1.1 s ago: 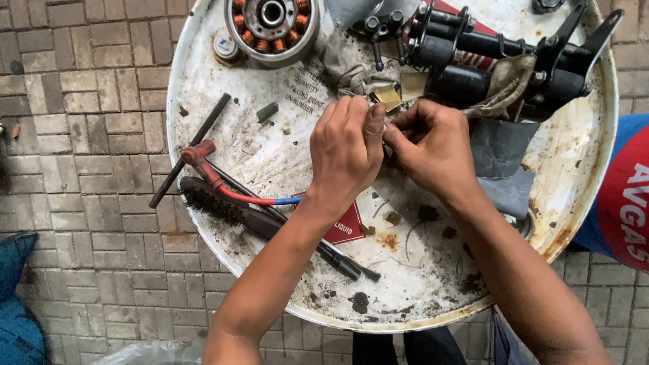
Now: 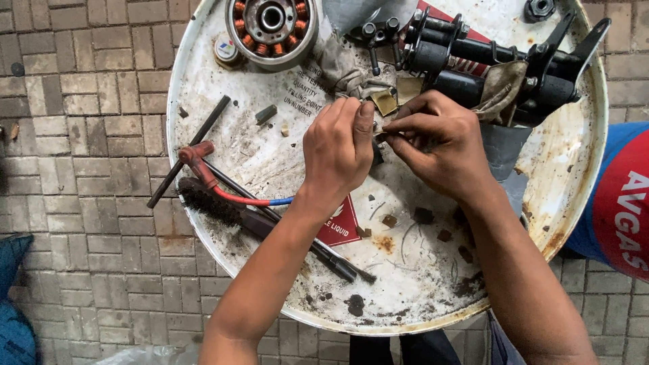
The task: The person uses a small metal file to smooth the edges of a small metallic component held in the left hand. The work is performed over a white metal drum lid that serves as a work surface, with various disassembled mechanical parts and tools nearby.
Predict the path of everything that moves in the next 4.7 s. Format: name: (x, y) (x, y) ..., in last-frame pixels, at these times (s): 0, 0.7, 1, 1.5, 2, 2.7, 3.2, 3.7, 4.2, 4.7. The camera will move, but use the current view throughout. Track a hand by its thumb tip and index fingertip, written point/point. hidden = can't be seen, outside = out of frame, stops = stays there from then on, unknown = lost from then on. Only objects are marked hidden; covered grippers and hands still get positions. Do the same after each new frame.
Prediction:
small metal file: (381, 136) (379, 136) (380, 128) (379, 130) (382, 136) (379, 126) (381, 133) (381, 135) (378, 122) (387, 131)
right hand: (396, 133)/(388, 127) (384, 143)/(384, 131) (379, 134)/(382, 128) (374, 139)/(377, 132) (380, 142)/(382, 131) (379, 129)/(380, 125) (382, 139)/(380, 129) (383, 138)/(381, 128) (380, 127)/(382, 126) (381, 134)/(391, 132)

